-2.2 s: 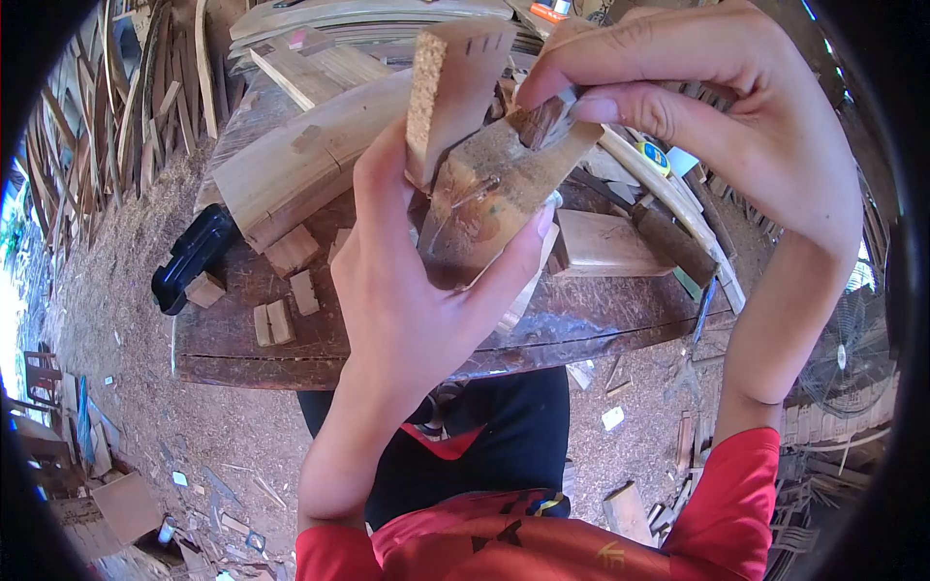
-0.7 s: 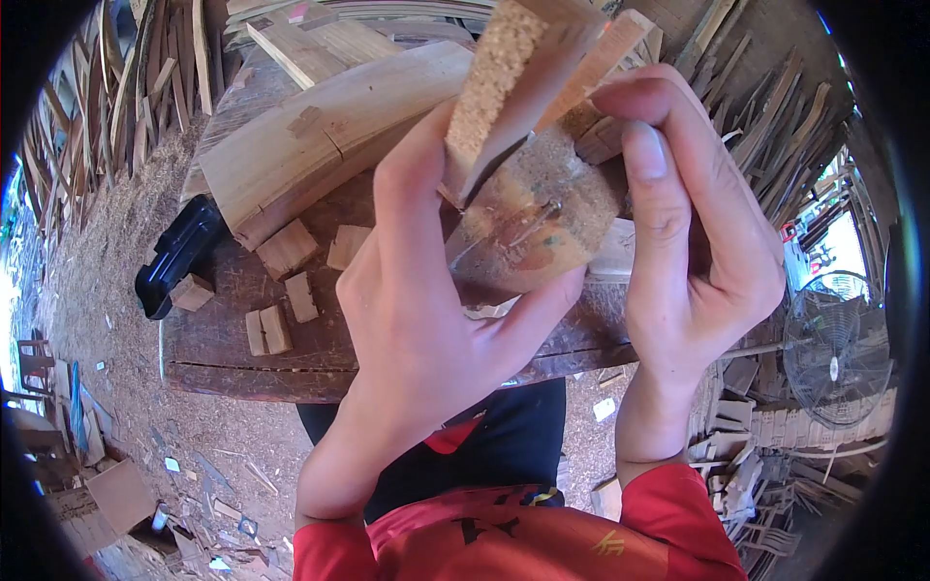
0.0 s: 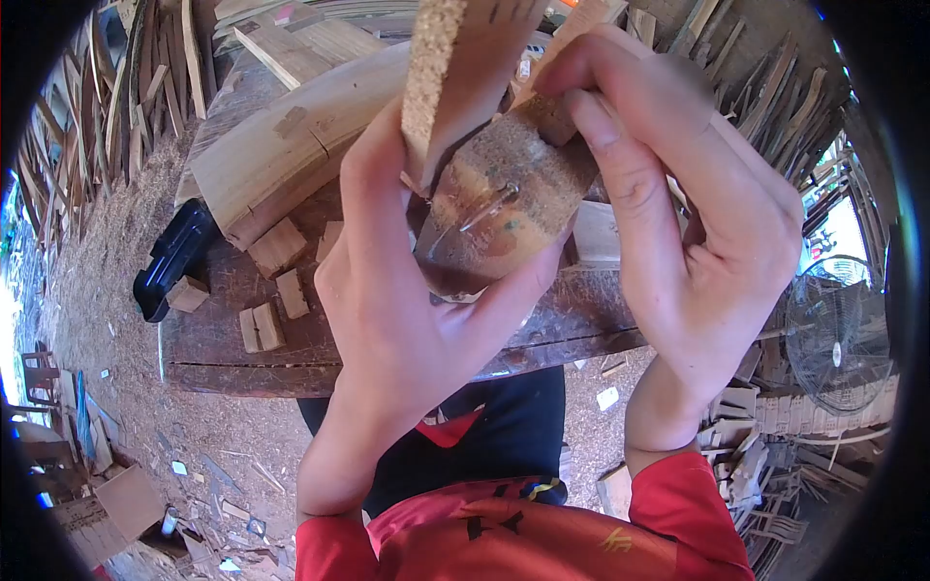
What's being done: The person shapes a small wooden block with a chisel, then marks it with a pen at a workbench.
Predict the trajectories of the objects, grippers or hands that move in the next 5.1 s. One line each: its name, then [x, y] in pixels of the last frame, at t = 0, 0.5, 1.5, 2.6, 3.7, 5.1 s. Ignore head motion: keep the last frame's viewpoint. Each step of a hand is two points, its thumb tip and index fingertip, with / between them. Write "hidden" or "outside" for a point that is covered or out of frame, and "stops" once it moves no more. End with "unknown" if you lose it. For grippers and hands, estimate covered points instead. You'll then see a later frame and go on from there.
small square wooden block: [558, 123] [561, 120] [609, 104] [608, 101] [667, 244] [644, 315]
left hand: [540, 229]/[414, 94] [554, 225]/[423, 103] [604, 362]/[201, 260] [552, 263]/[403, 159] [521, 283]/[366, 225] [637, 340]/[655, 315]
right hand: [596, 102]/[585, 57] [594, 124]/[575, 70] [794, 471]/[763, 521] [694, 219]/[696, 159] [697, 277]/[677, 201] [717, 314]/[710, 323]

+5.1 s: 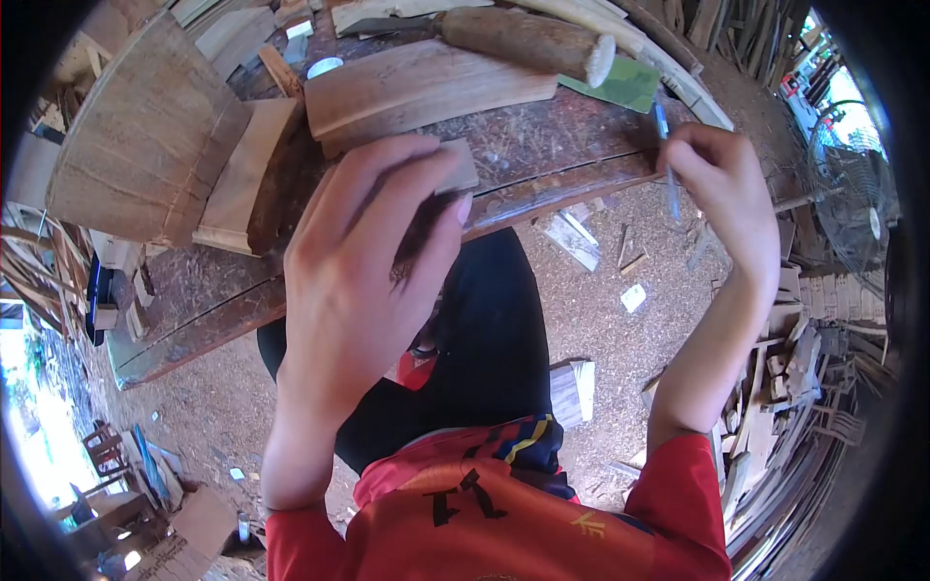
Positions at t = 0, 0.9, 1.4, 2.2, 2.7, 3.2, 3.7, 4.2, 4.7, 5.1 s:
blue and clear ballpoint pen: [667, 157] [775, 238] [583, 172] [574, 168] [572, 168] [572, 166] [582, 160] stops
left hand: [446, 209]/[451, 157] [433, 195]/[419, 126] [440, 202]/[376, 134] [440, 213]/[377, 132] [440, 217]/[379, 134] [437, 216]/[378, 136] [440, 220]/[377, 141] [440, 218]/[382, 138] stops
right hand: [664, 145]/[667, 167] [845, 301]/[727, 233] [501, 118]/[474, 128] [491, 184]/[479, 162] [490, 187]/[480, 164] [492, 189]/[481, 161] [494, 172]/[504, 156] [485, 173]/[493, 155] stops

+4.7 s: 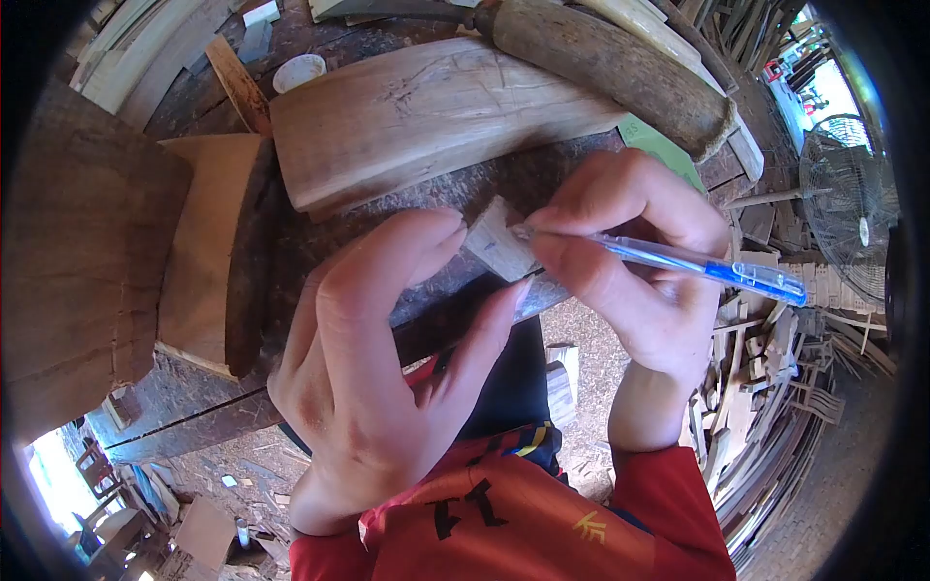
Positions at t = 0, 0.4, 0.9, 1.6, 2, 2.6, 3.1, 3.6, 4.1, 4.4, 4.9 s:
blue and clear ballpoint pen: [661, 257] [664, 255] [662, 265] [645, 261] [642, 258] [643, 257] [671, 250] stops
right hand: [551, 261]/[561, 241] [551, 261]/[561, 241] [553, 281]/[561, 262] [548, 282]/[552, 260] [546, 284]/[553, 257] [544, 282]/[554, 253] [575, 269]/[594, 244] [574, 273]/[593, 248] [573, 269]/[594, 248] [571, 294]/[595, 269] [567, 285]/[596, 265]

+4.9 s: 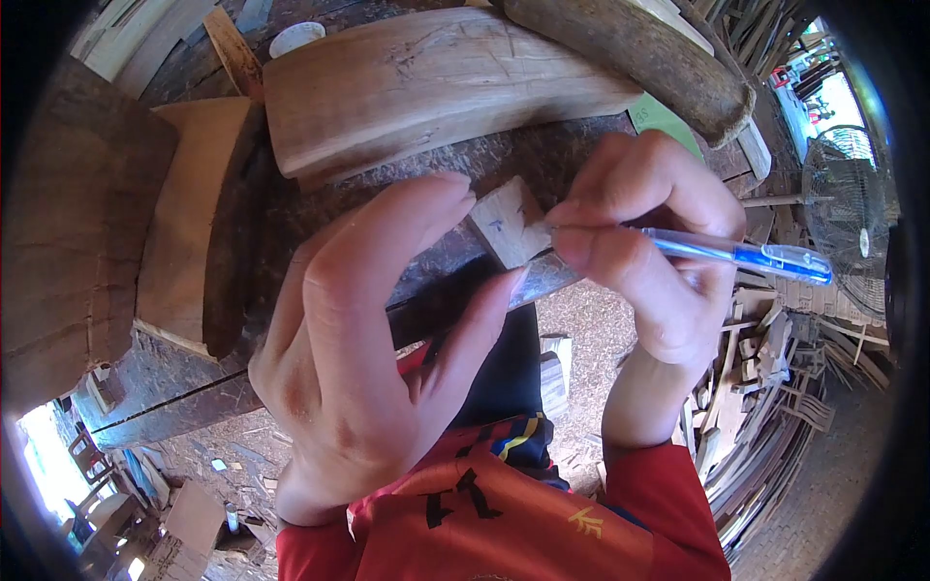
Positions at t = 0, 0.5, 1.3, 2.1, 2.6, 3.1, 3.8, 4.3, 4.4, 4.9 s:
small square wooden block: [509, 224] [507, 223] [506, 222] [507, 222] [498, 222] [500, 224] [502, 226] [487, 228] [485, 228] [493, 225]
blue and clear ballpoint pen: [683, 244] [679, 245] [679, 251] [680, 253] [675, 256] [678, 253] [689, 243] [695, 259] [686, 260] [669, 247]
left hand: [475, 283]/[413, 182] [474, 281]/[415, 185] [481, 281]/[422, 183] [478, 279]/[424, 186] [478, 279]/[424, 185] [481, 279]/[431, 192] [478, 277]/[436, 196] [469, 286]/[423, 194] [469, 285]/[436, 189] [470, 281]/[464, 199]
right hand: [573, 268]/[605, 247] [570, 266]/[605, 245] [562, 275]/[589, 250] [565, 276]/[591, 251] [564, 269]/[589, 250] [561, 257]/[592, 242] [588, 239]/[604, 224] [594, 240]/[611, 213] [586, 242]/[601, 218] [552, 223]/[564, 211]

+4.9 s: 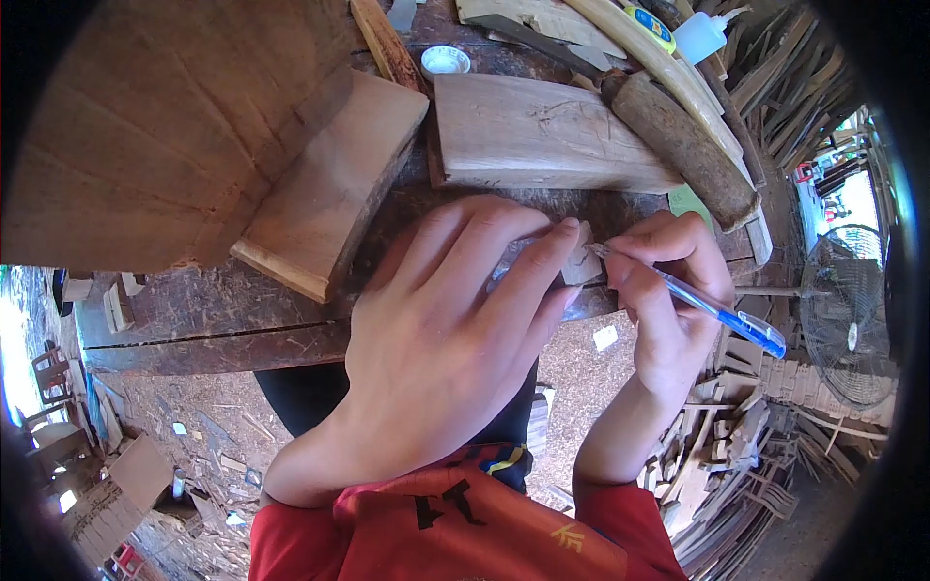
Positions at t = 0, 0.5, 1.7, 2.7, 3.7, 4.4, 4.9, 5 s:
left hand: [549, 293]/[569, 233] [548, 290]/[564, 231] [558, 291]/[562, 198] [546, 291]/[562, 207] stops
right hand: [611, 265]/[623, 258] [611, 256]/[623, 256] [622, 254]/[629, 233] [600, 268]/[603, 253] [616, 274]/[624, 264] [603, 275]/[608, 262] stops

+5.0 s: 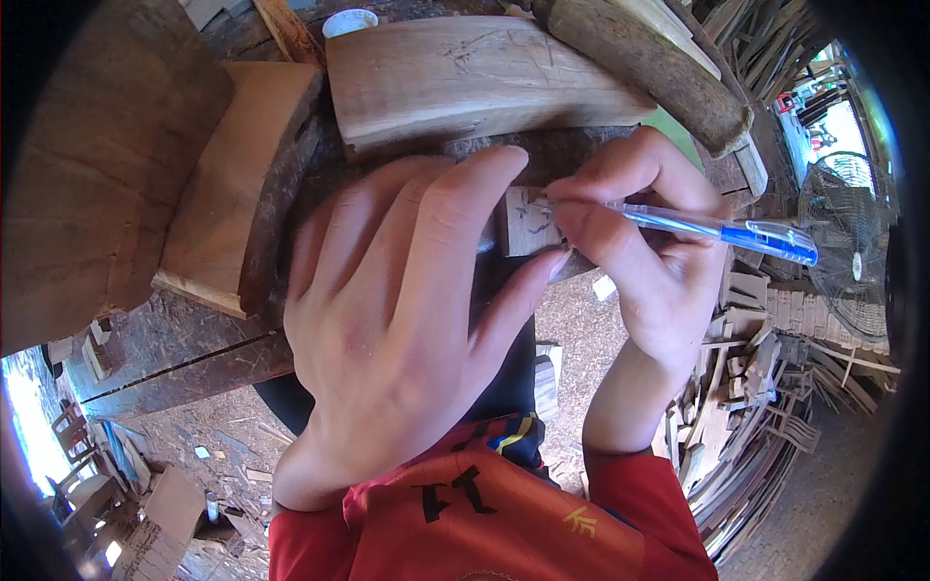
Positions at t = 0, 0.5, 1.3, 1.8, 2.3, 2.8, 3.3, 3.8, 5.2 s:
blue and clear ballpoint pen: [679, 221] [692, 217] [689, 220] [687, 218] [685, 218] [687, 218] [696, 220] [715, 231] [689, 216]
left hand: [515, 250]/[499, 157] [517, 247]/[503, 158] [515, 247]/[502, 158] [515, 248]/[501, 159] [518, 249]/[502, 155] [512, 249]/[503, 159] [523, 250]/[509, 157] [534, 257]/[518, 164] [520, 259]/[499, 152]
right hand: [569, 226]/[575, 209] [591, 214]/[594, 207] [589, 217]/[590, 207] [586, 217]/[591, 208] [576, 217]/[582, 208] [577, 214]/[588, 209] [582, 210]/[591, 209] [608, 201]/[622, 195] [561, 205]/[577, 207]

